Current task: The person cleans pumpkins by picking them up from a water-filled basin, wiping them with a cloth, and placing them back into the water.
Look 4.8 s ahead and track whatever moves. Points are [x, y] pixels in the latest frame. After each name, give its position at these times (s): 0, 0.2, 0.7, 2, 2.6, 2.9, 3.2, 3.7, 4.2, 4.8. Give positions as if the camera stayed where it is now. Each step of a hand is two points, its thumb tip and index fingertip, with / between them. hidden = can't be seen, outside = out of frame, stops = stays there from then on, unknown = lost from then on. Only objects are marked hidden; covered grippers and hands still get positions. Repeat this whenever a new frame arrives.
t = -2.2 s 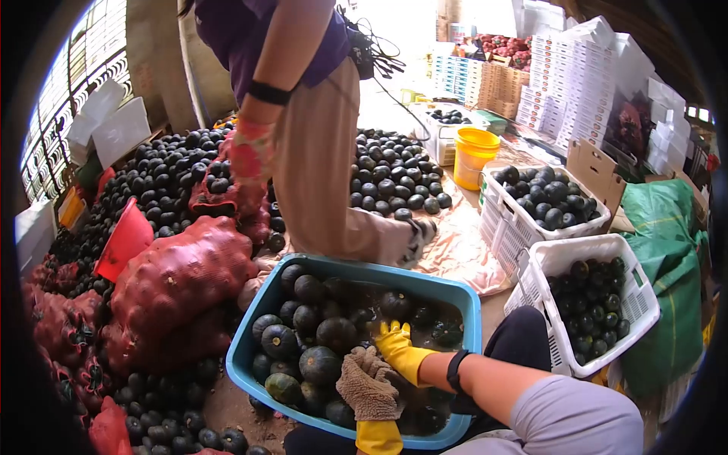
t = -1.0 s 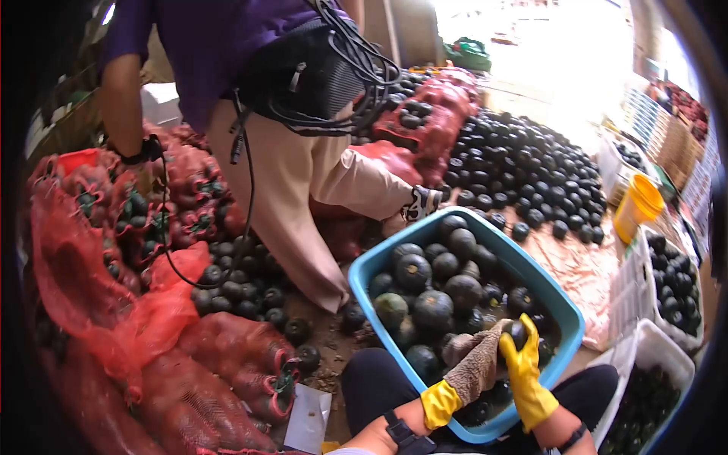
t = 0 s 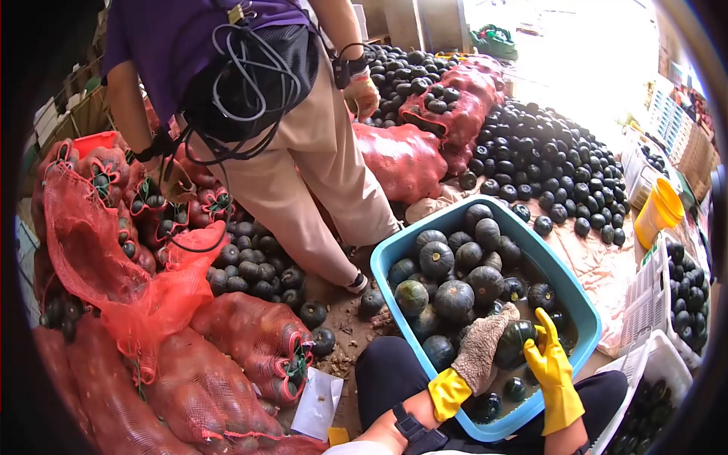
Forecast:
beige fuzzy cloth: [482, 348] [475, 351] [477, 345] [478, 341] [484, 335] [482, 334] [499, 350] [499, 346] [489, 345] [480, 346]
dark green pumpkin: [515, 344] [512, 355] [507, 351] [505, 384] hidden hidden hidden hidden hidden hidden
green pumpkin with yellowish patch: hidden hidden hidden hidden hidden [519, 324] [530, 329] [521, 339] [512, 342] [506, 344]
left hand: [515, 352]/[518, 319] [516, 356]/[512, 325] [512, 372]/[522, 329] [488, 311]/[492, 321] [514, 356]/[506, 312] [512, 321]/[504, 306] [528, 357]/[530, 324] [523, 360]/[532, 331] [519, 356]/[523, 322] [512, 362]/[520, 327]
right hand: [523, 346]/[533, 316] [520, 354]/[518, 329] [510, 351]/[514, 326] [516, 370]/[518, 359] [521, 308]/[537, 280] [509, 329]/[513, 307] [518, 324]/[530, 311] [512, 337]/[518, 318] [501, 353]/[519, 315] [515, 339]/[508, 325]

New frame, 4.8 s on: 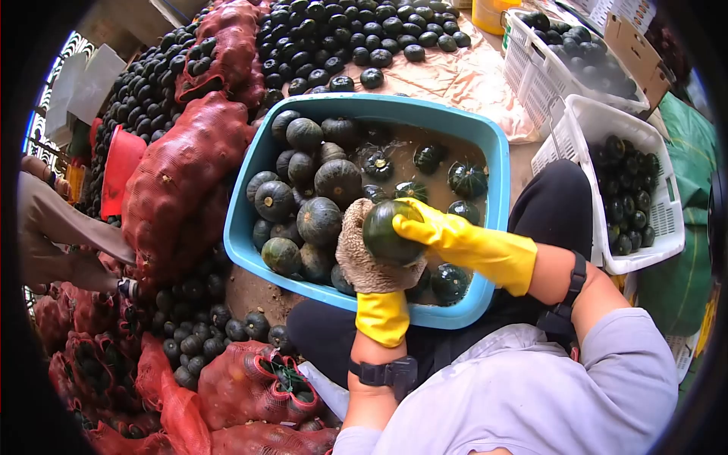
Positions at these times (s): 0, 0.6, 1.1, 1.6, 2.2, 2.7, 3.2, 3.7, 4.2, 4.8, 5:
beige fuzzy cloth: [367, 256] [367, 251] [376, 248] [380, 248] [371, 250] [371, 241] [372, 244] [372, 240] [371, 242] [382, 255] [368, 245]
green pumpkin with yellowish patch: [394, 232] [397, 236] [402, 219] [405, 215] [411, 247] [429, 199] [420, 198] [330, 35] hidden hidden hidden
dark green striped pumpkin: hidden hidden hidden hidden hidden hidden hidden hidden hidden [416, 190] [406, 227]
left hand: [420, 241]/[392, 205] [416, 240]/[386, 207] [410, 228]/[381, 192] [407, 228]/[379, 191] [400, 228]/[386, 213] [349, 208]/[369, 197] [354, 209]/[371, 197] [357, 205]/[373, 198] [360, 201]/[371, 199] [404, 224]/[374, 197] [401, 218]/[370, 187]
right hand: [395, 224]/[383, 208] [399, 254]/[376, 204] [397, 231]/[395, 192] [410, 203]/[397, 192] [409, 238]/[397, 221] [422, 216]/[408, 181] [422, 184]/[410, 181] [384, 68]/[374, 65] [450, 185]/[456, 154] [398, 194]/[397, 176] [401, 232]/[399, 198]

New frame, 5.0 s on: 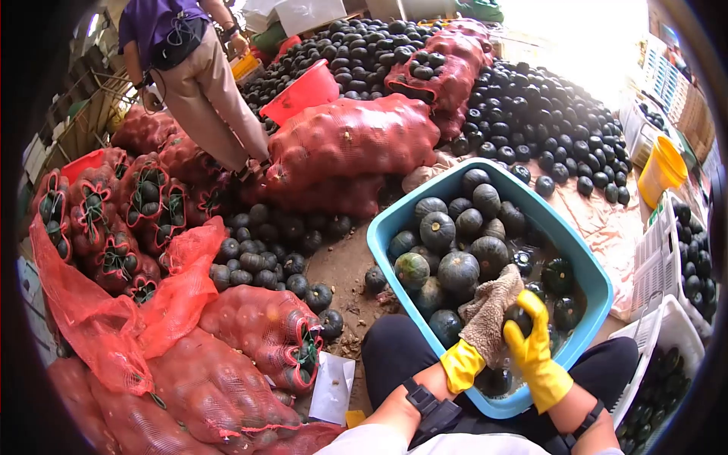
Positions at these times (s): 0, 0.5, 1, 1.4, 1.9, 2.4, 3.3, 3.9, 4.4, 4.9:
beige fuzzy cloth: [490, 313] [494, 310] [502, 301] [504, 310] [495, 325] [486, 322] [493, 321] [482, 310] [492, 315] [484, 312]
dark green striped pumpkin: [521, 318] [517, 311] [520, 306] [534, 296] [531, 311] [523, 315] [519, 305] [512, 317] [515, 311] [530, 314]
left hand: [523, 310]/[523, 275] [522, 319]/[519, 270] [530, 311]/[522, 265] [536, 304]/[535, 272] [526, 326]/[530, 280] [520, 323]/[516, 288] [526, 325]/[520, 287] [521, 324]/[519, 295] [520, 328]/[530, 284] [520, 287]/[518, 291]
right hand: [512, 320]/[528, 296] [506, 315]/[519, 292] [506, 316]/[522, 291] [516, 311]/[535, 283] [524, 314]/[535, 288] [535, 303]/[537, 283] [513, 312]/[527, 287] [502, 330]/[523, 291] [517, 309]/[521, 287] [553, 309]/[526, 295]

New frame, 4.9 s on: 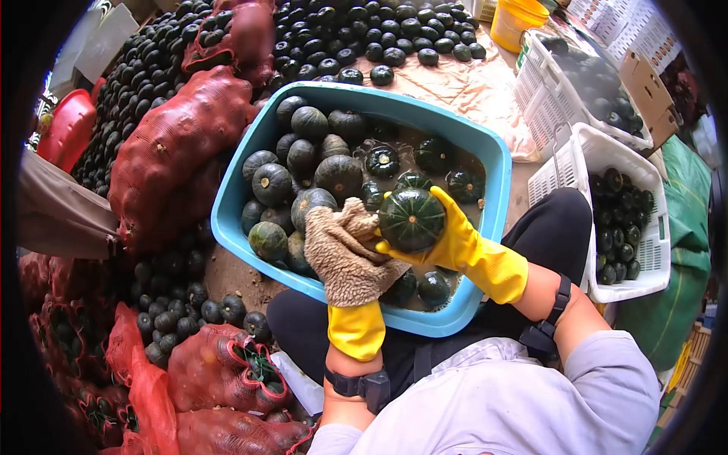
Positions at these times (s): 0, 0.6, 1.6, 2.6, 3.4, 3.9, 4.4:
beige fuzzy cloth: [347, 253] [342, 251] [345, 249] [350, 248] [354, 242] [361, 243] [368, 251]
dark green striped pumpkin: [411, 220] hidden [406, 221] [405, 233] [409, 219] [420, 172] [374, 205]
left hand: [367, 204]/[376, 204] [336, 219]/[331, 204] [366, 218]/[336, 203] [377, 218]/[349, 197] [349, 218]/[355, 196] [370, 216]/[364, 199] [413, 213]/[365, 190]
right hand: [434, 201]/[394, 201] [394, 223]/[384, 202] [416, 243]/[395, 206] [406, 257]/[398, 216] [410, 194]/[392, 205] [450, 141]/[400, 153] [426, 162]/[399, 164]

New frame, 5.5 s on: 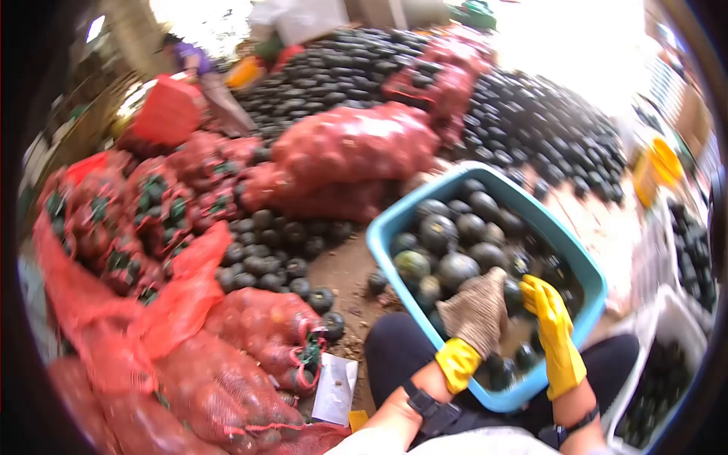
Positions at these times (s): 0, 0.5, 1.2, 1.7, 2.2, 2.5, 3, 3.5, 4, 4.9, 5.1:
dark green striped pumpkin: [513, 297] [514, 310] [558, 297] [558, 110] hidden hidden hidden hidden hidden hidden hidden
dark green striped pumpkin: hidden hidden hidden hidden [524, 302] [530, 286] [515, 313] [511, 310] [513, 312] [505, 304] [511, 299]
left hand: [506, 313]/[503, 278] [511, 317]/[509, 291] [471, 262]/[477, 263] [465, 258]/[475, 257] [479, 268]/[488, 267] [522, 304]/[519, 283] [518, 300]/[518, 271] [514, 308]/[515, 275] [513, 311]/[512, 281] [520, 307]/[509, 285] [533, 316]/[522, 278]
right hand: [539, 287]/[527, 280] [502, 332]/[520, 285] [588, 291]/[552, 275] [579, 206]/[569, 193] [524, 293]/[517, 282] [521, 283]/[531, 265] [508, 315]/[522, 287] [512, 299]/[514, 281] [509, 311]/[515, 287] [508, 301]/[513, 282] [500, 313]/[518, 278]

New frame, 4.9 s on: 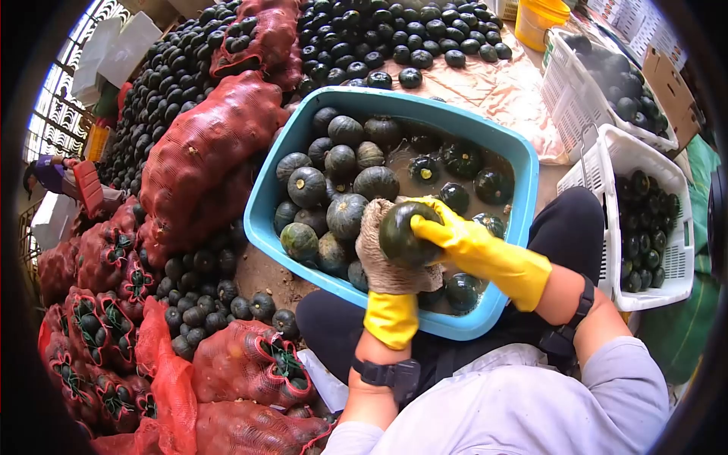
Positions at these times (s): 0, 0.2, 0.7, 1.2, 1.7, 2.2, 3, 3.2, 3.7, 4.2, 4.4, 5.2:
beige fuzzy cloth: [387, 257] [389, 253] [400, 248] [367, 261] [365, 249] [365, 247] [385, 256] [393, 261] [377, 251] [398, 250] [393, 255] [388, 244]
dark green striped pumpkin: [409, 233] [412, 226] [420, 219] [464, 272] hidden hidden hidden hidden hidden hidden hidden hidden
green pumpkin with light patch: hidden hidden hidden hidden hidden [431, 215] [430, 229] [439, 205] [430, 223] [421, 221] [417, 226] [461, 196]
left hand: [430, 228]/[404, 207] [449, 234]/[409, 198] [450, 235]/[410, 193] [343, 216]/[376, 208] [350, 209]/[363, 204] [388, 220]/[396, 210] [426, 231]/[404, 201] [437, 226]/[414, 191] [433, 238]/[409, 187] [449, 241]/[415, 200] [440, 236]/[407, 203] [356, 206]/[388, 200]
right hand: [407, 232]/[408, 202] [410, 244]/[409, 196] [408, 234]/[420, 190] [482, 240]/[451, 243] [437, 198]/[434, 179] [428, 214]/[422, 189] [421, 233]/[422, 201] [432, 202]/[440, 173] [437, 197]/[428, 182] [419, 229]/[409, 193] [426, 215]/[410, 203] [487, 163]/[436, 179]

